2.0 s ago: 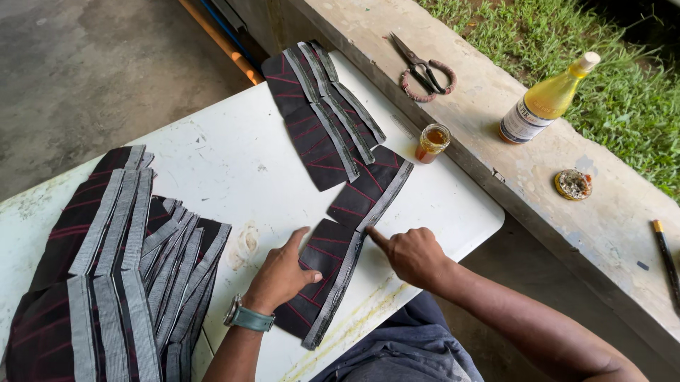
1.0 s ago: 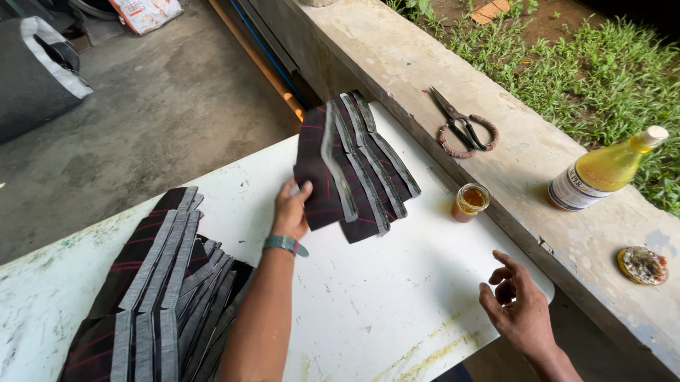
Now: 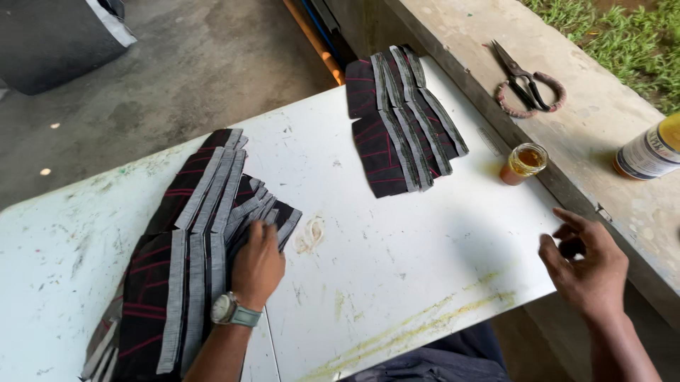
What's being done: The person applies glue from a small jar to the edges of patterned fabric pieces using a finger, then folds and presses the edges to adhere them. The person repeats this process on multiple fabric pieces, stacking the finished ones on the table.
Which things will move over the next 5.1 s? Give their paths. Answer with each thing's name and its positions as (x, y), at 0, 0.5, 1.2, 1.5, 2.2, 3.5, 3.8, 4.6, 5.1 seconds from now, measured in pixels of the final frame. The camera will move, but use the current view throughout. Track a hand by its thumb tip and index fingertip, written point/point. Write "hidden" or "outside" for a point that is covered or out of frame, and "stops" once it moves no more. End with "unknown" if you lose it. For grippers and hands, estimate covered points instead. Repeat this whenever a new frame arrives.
black red-lined fabric piece with gray edge: hidden hidden (406, 244) (412, 249) (374, 225) (461, 236) (471, 250) (419, 274) (428, 267)
bunch of black and gray fabric pieces: (271, 228) (263, 240) (321, 258) (320, 265) (293, 294) (273, 294) (300, 253) stops
left hand: (284, 255)/(274, 230) (263, 258)/(258, 248) (410, 283)/(406, 285) (408, 313)/(395, 261) (406, 357)/(408, 302) (320, 317)/(326, 293) (421, 334)/(428, 282) (406, 315)/(411, 288) (410, 292)/(426, 258)
right hand: (542, 241)/(553, 213) (548, 218)/(555, 192) (484, 230)/(512, 187) (432, 270)/(466, 212) (406, 230)/(438, 147) (533, 235)/outside (572, 221)/(646, 176) (547, 169)/(515, 159) (568, 203)/(539, 175)

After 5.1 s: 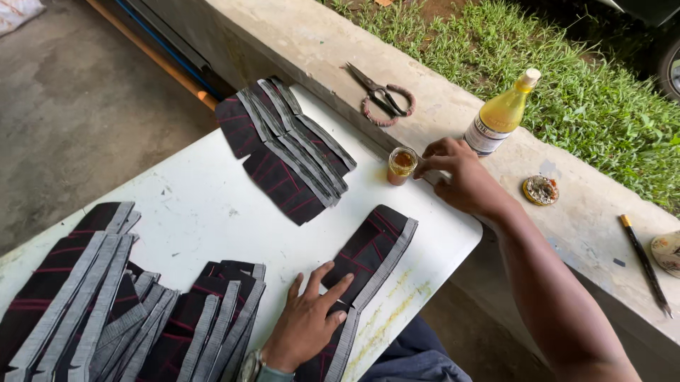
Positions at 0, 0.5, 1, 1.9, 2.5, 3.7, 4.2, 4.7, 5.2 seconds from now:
right hand: (444, 189)/(416, 172) (433, 267)/(404, 217) (428, 283)/(396, 232) (423, 162)/(400, 160) (440, 258)/(402, 200) (405, 312)/(368, 279) (426, 177)/(411, 160) (422, 219)/(399, 199) (414, 241)/(393, 219)

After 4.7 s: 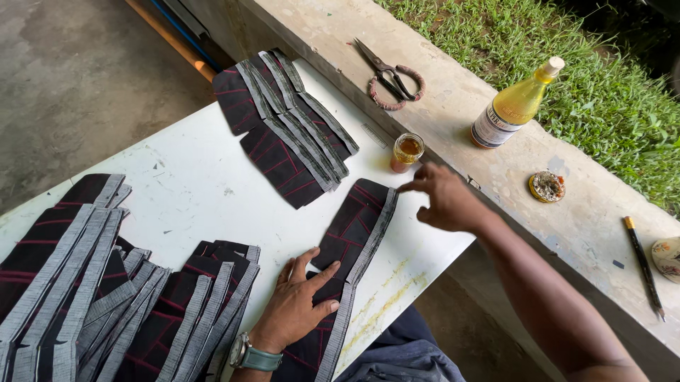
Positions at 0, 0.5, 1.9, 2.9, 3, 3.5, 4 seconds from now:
black red-lined fabric piece with gray edge: (340, 265) (339, 266) (340, 247) stops
left hand: (338, 308)/(340, 263) (337, 307)/(339, 262) (340, 273)/(341, 236) (316, 328)/(322, 282) stops
right hand: (422, 209)/(400, 186) (413, 230)/(392, 207) (434, 156)/(406, 147) (439, 184)/(410, 159) (429, 236)/(393, 191) (395, 322)/(347, 272) (381, 327)/(345, 281)

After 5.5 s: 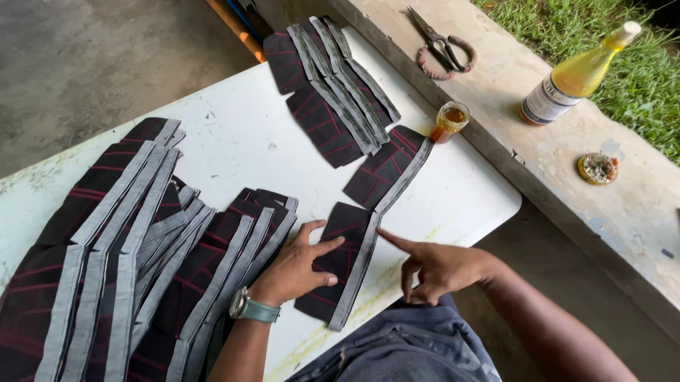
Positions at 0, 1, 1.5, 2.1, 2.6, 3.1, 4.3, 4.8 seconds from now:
left hand: (335, 285)/(343, 241) (337, 279)/(344, 236) (336, 282)/(344, 237) (332, 279)/(339, 241) (332, 280)/(339, 237) (335, 278)/(344, 235) (337, 280)/(344, 238) (334, 272)/(318, 233)
right hand: (422, 297)/(384, 224) (396, 340)/(349, 293) (470, 143)/(455, 116) (472, 130)/(443, 115) (456, 240)/(425, 186) (401, 349)/(347, 299) (387, 311)/(353, 285) (415, 238)/(386, 205)

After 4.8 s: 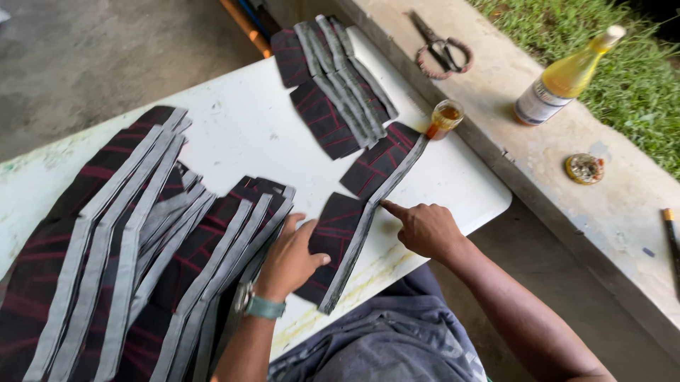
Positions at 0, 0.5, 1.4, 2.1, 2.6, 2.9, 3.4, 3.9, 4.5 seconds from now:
black red-lined fabric piece with gray edge: (359, 202) (370, 210) (269, 25) (302, 98) stops
black red-lined fabric piece with gray edge: hidden hidden hidden hidden (210, 264) (221, 250) (218, 242) (347, 231) (345, 243)
left hand: (327, 260)/(315, 223) (339, 256)/(332, 230) (261, 29)/(246, 4) (305, 127)/(286, 117) (260, 247)/(234, 216) (244, 258)/(231, 240) (235, 255)/(231, 246) (400, 219)/(394, 212) (361, 236)/(374, 209)
right hand: (408, 232)/(382, 199) (441, 203)/(449, 167) (466, 182)/(501, 153) (461, 204)/(479, 180) (473, 141)/(471, 113) (473, 130)/(461, 107) (470, 125)/(445, 118) (478, 157)/(458, 128) (435, 222)/(419, 173)

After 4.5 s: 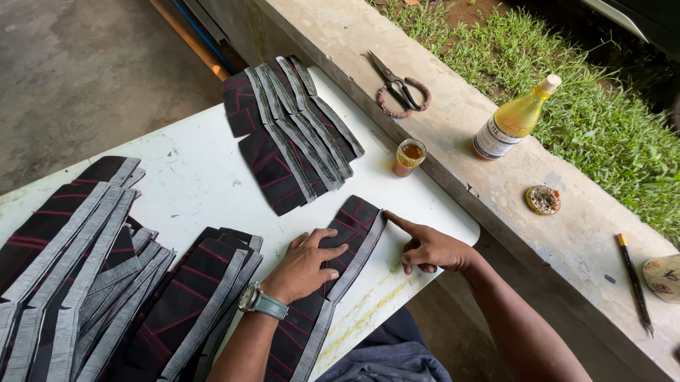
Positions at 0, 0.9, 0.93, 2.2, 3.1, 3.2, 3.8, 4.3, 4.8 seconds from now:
black red-lined fabric piece with gray edge: (319, 289) (320, 290) (320, 289) (323, 284) (327, 274) stops
left hand: (335, 279)/(346, 249) (338, 276)/(347, 247) (338, 276)/(347, 247) (314, 306)/(319, 261) (314, 306)/(323, 259) stops
right hand: (409, 260)/(389, 209) (403, 267)/(383, 218) (403, 268)/(383, 218) (443, 164)/(419, 150) (408, 299)/(373, 238) (401, 310)/(365, 247) (387, 312)/(353, 254) (392, 246)/(381, 228) (426, 170)/(415, 152)

